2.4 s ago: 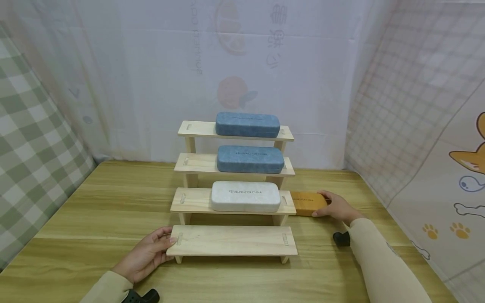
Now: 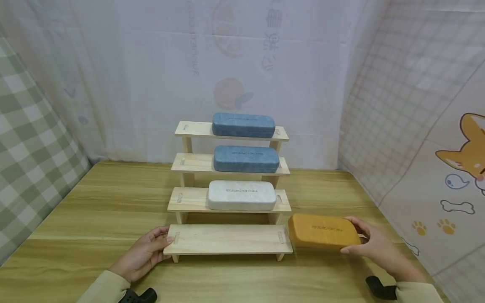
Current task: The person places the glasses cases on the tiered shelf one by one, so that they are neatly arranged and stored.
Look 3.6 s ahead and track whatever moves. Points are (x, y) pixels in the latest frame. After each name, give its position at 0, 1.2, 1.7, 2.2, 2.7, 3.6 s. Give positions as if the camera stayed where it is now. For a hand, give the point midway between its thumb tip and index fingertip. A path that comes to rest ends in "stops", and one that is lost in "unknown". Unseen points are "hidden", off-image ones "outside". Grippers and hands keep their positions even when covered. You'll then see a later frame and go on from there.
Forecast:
orange glasses case: (324, 231) (278, 235) (261, 234) (250, 234) (245, 235) (241, 234)
right hand: (348, 233) (303, 236) (285, 235) (274, 236) (268, 236) (266, 236)

